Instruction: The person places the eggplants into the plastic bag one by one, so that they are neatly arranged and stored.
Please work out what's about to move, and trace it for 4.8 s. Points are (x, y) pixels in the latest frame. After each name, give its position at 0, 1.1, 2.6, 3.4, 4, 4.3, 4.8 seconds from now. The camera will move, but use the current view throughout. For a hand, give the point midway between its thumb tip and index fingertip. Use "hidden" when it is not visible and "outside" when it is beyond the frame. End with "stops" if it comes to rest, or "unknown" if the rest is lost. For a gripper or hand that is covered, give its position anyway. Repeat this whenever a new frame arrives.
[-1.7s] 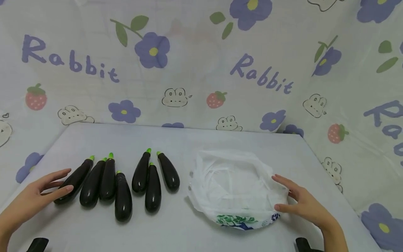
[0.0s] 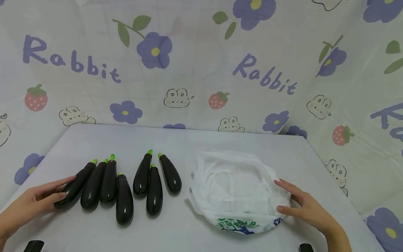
dark purple eggplant: (75, 185) (77, 187) (78, 162) (109, 151) (143, 157) (161, 161) (202, 173)
left hand: (88, 179) (90, 183) (86, 163) (117, 151) (150, 152) (168, 156) (208, 169)

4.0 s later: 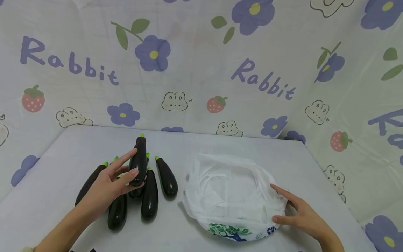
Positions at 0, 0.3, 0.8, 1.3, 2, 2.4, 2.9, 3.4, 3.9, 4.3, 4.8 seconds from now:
dark purple eggplant: (139, 161) (157, 165) (199, 178) (233, 197) (251, 196) (254, 194) (258, 196) stops
left hand: (147, 156) (164, 160) (205, 173) (237, 190) (254, 186) (257, 187) (259, 189) stops

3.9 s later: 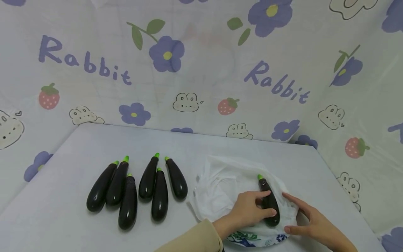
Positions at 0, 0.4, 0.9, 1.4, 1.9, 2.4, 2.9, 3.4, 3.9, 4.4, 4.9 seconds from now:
left hand: (270, 194) (270, 194) (270, 194) (271, 193) (267, 188) (241, 188) (174, 179) (128, 171) (103, 172) (105, 172) (106, 172)

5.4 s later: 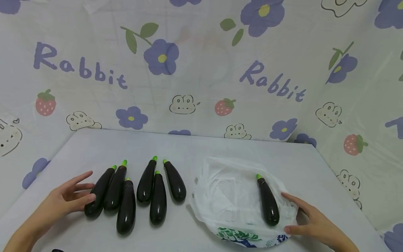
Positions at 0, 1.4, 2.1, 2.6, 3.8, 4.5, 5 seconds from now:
dark purple eggplant: (100, 193) (102, 194) (98, 191) (94, 189) (93, 189) (93, 188) (94, 181)
left hand: (107, 177) (112, 184) (110, 183) (107, 183) (108, 184) (107, 183) (105, 178)

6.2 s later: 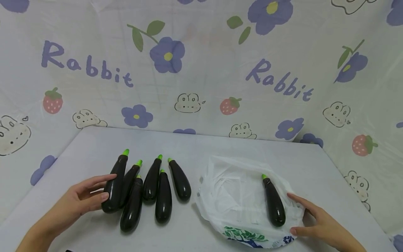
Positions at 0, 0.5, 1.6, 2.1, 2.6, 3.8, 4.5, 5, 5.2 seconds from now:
dark purple eggplant: (115, 183) (128, 188) (217, 196) (241, 198) (254, 196) (260, 203) (261, 199) stops
left hand: (124, 179) (135, 183) (220, 190) (244, 192) (258, 189) (264, 197) (264, 192) stops

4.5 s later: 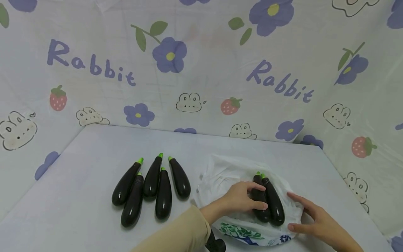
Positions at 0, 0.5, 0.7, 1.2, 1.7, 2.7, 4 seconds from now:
left hand: (263, 191) (263, 192) (264, 191) (263, 191) (263, 191) (264, 191) (253, 183)

